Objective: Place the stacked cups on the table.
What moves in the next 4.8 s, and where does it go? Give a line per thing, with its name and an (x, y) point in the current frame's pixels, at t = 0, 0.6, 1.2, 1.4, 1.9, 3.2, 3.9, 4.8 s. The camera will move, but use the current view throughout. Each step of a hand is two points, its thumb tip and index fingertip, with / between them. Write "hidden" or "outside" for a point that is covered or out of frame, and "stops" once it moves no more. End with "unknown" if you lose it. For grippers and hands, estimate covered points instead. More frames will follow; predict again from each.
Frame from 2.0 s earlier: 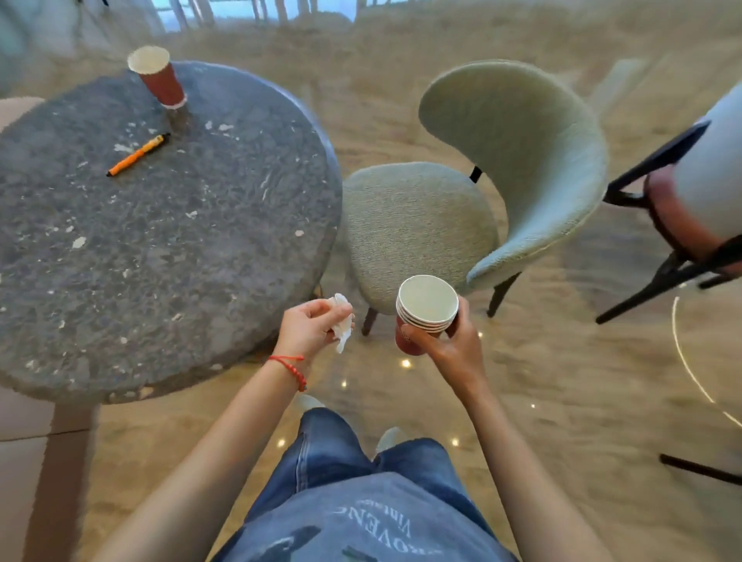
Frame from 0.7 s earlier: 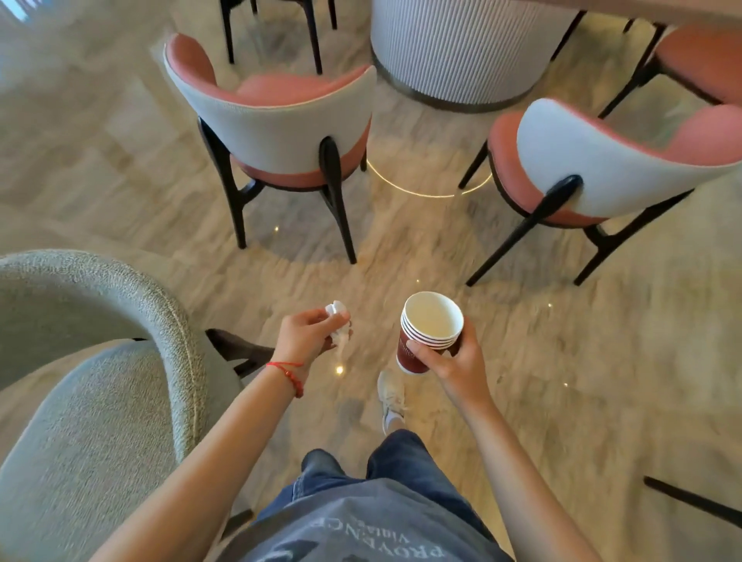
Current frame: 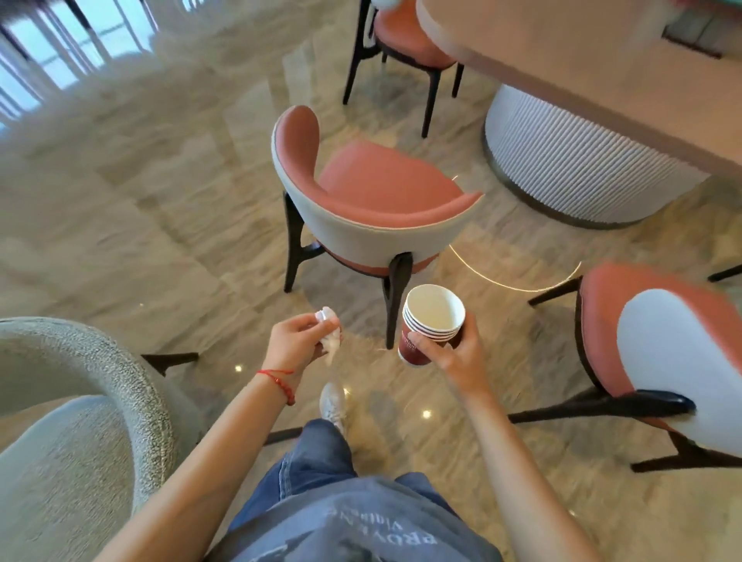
stack of red paper cups: (430, 323) (253, 188) (159, 111) (122, 98) (6, 47) outside outside outside
crumpled white tissue: (329, 330) (192, 235) (99, 152) (64, 134) outside outside outside outside
left hand: (337, 319)/(335, 326) (194, 222)/(196, 225) (97, 142)/(98, 143) (63, 125)/(63, 125) outside outside outside outside
right hand: (412, 338)/(436, 306) (242, 210)/(251, 174) (153, 129)/(155, 100) (114, 114)/(118, 90) outside/(3, 40) outside outside outside

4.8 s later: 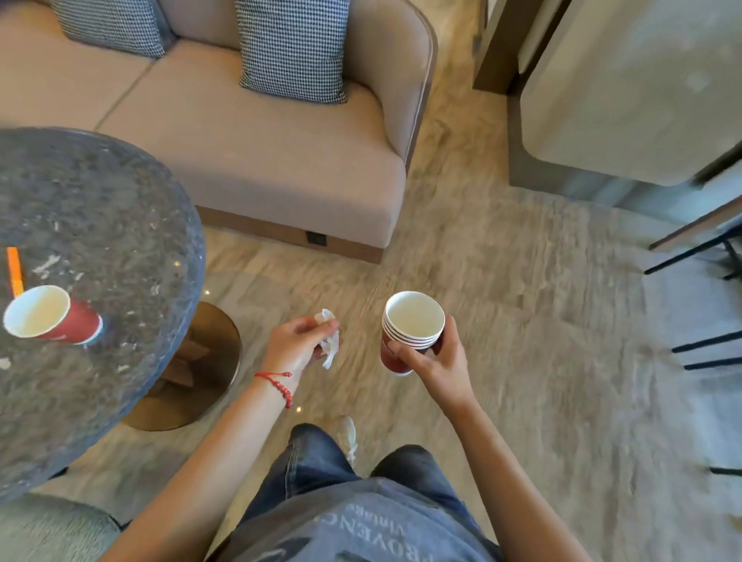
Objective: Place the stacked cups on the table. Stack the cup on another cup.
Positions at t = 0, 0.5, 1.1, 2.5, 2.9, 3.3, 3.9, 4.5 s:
stack of red paper cups: (412, 330) (316, 224) (149, 248) (4, 300) (32, 308) (9, 324) outside outside
crumpled white tissue: (328, 337) (259, 269) (132, 332) (8, 381) (11, 389) (11, 407) outside outside
red paper cup: (54, 316) (54, 316) (54, 316) hidden hidden (61, 345) (83, 480) outside
left hand: (336, 321)/(329, 337) (260, 257)/(258, 271) (118, 321)/(120, 321) outside outside/(2, 379) outside outside outside
right hand: (391, 347)/(417, 311) (306, 248)/(315, 209) (157, 272)/(133, 236) (23, 330)/outside (54, 340)/(5, 290) (32, 345)/outside (44, 498)/outside outside

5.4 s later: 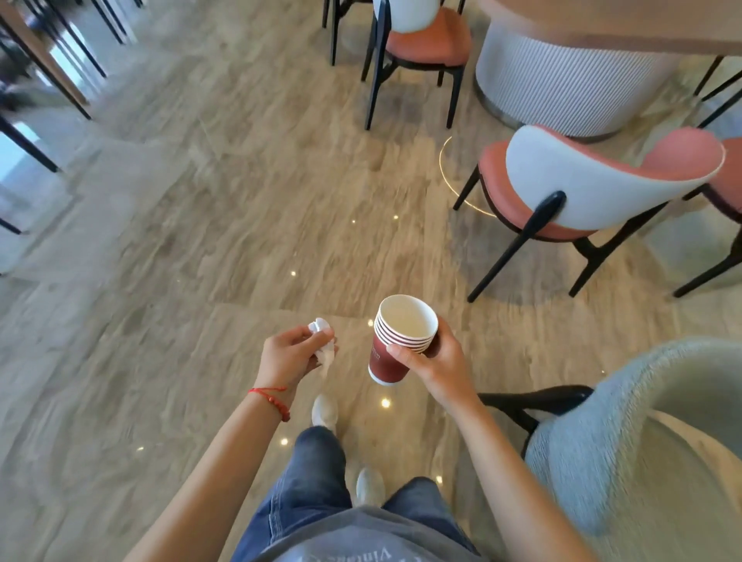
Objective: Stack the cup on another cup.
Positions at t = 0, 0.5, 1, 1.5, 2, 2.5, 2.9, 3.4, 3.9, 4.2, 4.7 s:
stack of red paper cups: (403, 328) (360, 146) (371, 41) outside outside outside outside outside outside outside outside
crumpled white tissue: (325, 341) (299, 164) (325, 62) outside outside outside outside outside outside outside outside
red paper cup: (387, 366) (344, 172) (360, 63) outside outside outside outside outside outside outside outside
left hand: (330, 329)/(330, 334) (304, 153)/(305, 160) (329, 57)/(329, 61) outside outside outside outside outside outside outside outside
right hand: (389, 348)/(406, 312) (345, 155)/(362, 140) (361, 47)/(373, 39) outside outside outside outside outside outside outside outside

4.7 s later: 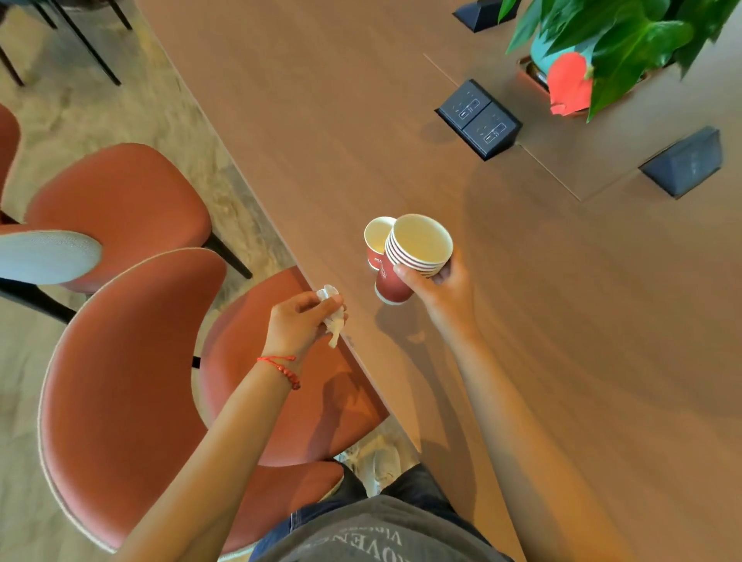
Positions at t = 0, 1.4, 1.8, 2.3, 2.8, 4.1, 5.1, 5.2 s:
stack of red paper cups: (415, 249) (385, 234) (383, 234) (383, 261) (380, 310) hidden hidden hidden
crumpled white tissue: (333, 314) (315, 313) (316, 316) (313, 328) (297, 404) hidden hidden hidden
red paper cup: (378, 241) hidden (370, 267) (370, 299) (373, 350) outside hidden hidden
left hand: (339, 294)/(340, 302) (319, 294)/(321, 302) (319, 298)/(321, 305) (317, 308)/(319, 317) (297, 380)/(302, 392) unknown
right hand: (396, 272)/(421, 239) (362, 259)/(393, 228) (361, 257)/(389, 227) (362, 286)/(386, 250) (367, 352)/(377, 295) unknown

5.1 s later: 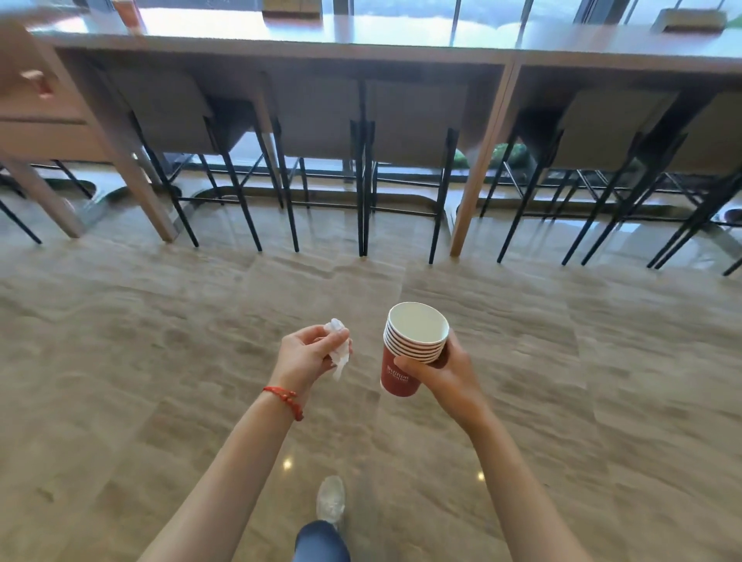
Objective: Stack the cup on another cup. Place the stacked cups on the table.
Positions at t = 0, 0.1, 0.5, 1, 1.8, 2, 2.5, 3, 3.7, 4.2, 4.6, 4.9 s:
stack of red paper cups: (414, 337) (405, 310) (347, 210) (321, 156) (234, 123) (210, 113) (186, 85) (164, 58) (125, 4) outside outside outside
crumpled white tissue: (339, 346) (334, 320) (294, 220) (281, 166) (207, 137) (181, 127) (161, 105) (142, 74) (101, 16) (100, 11) (99, 16) (99, 18)
red paper cup: (400, 377) (391, 346) (338, 237) (317, 176) (238, 139) (213, 128) (188, 98) (165, 71) (124, 20) outside outside hidden
left hand: (348, 332)/(347, 335) (342, 305)/(341, 309) (300, 213)/(299, 214) (285, 161)/(284, 161) (208, 133)/(207, 132) (182, 123)/(180, 122) (162, 102)/(161, 101) (142, 69)/(143, 70) (101, 7)/(105, 15) (99, 3)/(100, 7) (99, 10)/(99, 12) (100, 11)/(100, 14)
right hand: (394, 363)/(413, 323) (385, 334)/(403, 298) (332, 226)/(348, 203) (313, 169)/(320, 152) (232, 133)/(230, 121) (207, 123)/(206, 108) (183, 95)/(184, 80) (160, 65)/(162, 54) (120, 11)/(124, 3) outside outside outside

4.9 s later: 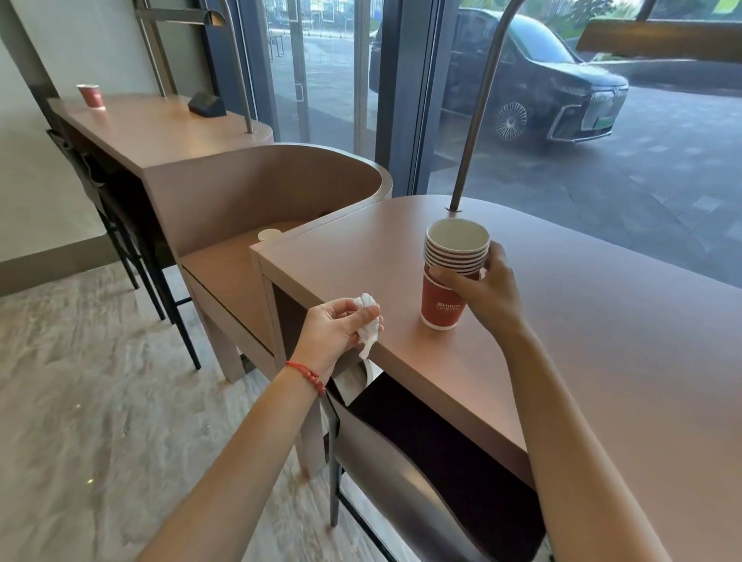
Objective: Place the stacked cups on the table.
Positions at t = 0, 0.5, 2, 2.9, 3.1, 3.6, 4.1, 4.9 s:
stack of red paper cups: (456, 255) (448, 265) outside outside outside outside outside outside
crumpled white tissue: (369, 323) (361, 327) outside outside outside outside outside outside
red paper cup: (443, 304) (434, 310) outside outside outside outside outside outside
left hand: (380, 307)/(376, 310) (372, 311)/(367, 313) outside outside outside outside outside outside
right hand: (433, 270)/(464, 240) (418, 284)/(452, 253) outside outside outside outside outside outside

